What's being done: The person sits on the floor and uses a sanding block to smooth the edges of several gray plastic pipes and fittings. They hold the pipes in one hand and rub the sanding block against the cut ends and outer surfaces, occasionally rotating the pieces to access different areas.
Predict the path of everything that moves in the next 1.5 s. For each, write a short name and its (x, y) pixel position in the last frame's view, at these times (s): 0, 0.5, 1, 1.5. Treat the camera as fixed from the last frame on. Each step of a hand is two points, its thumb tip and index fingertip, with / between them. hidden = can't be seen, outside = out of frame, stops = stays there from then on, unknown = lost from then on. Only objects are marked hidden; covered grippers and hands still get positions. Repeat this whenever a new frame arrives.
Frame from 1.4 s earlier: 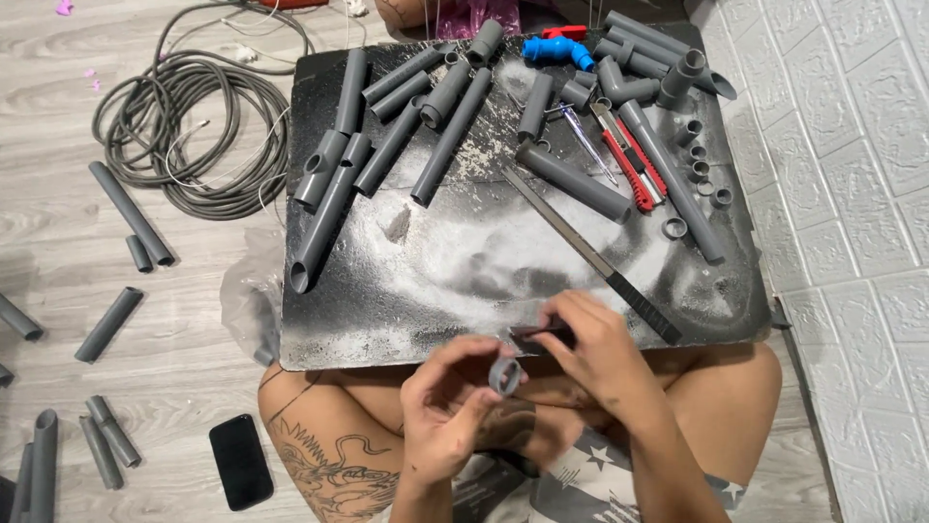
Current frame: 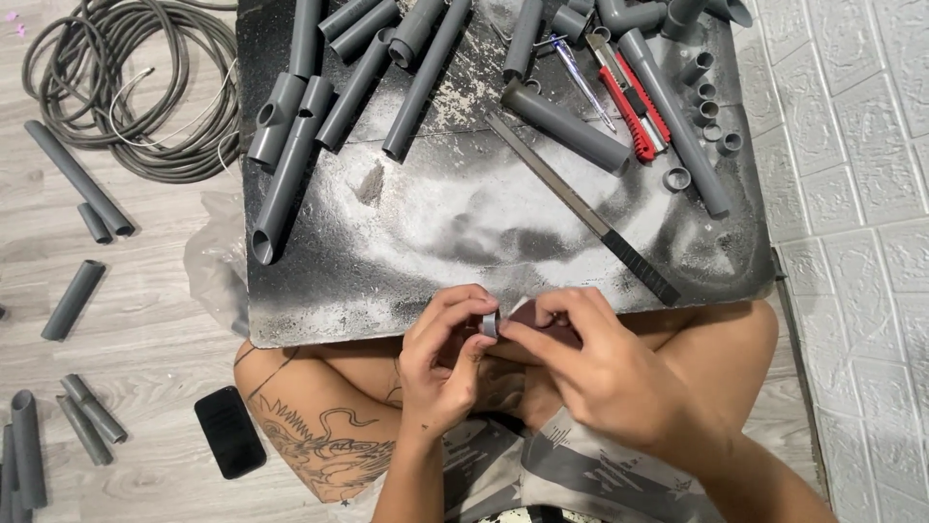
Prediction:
right hand: (544, 363)/(505, 330) (538, 359)/(497, 315) (535, 356)/(495, 314) (531, 339)/(496, 312)

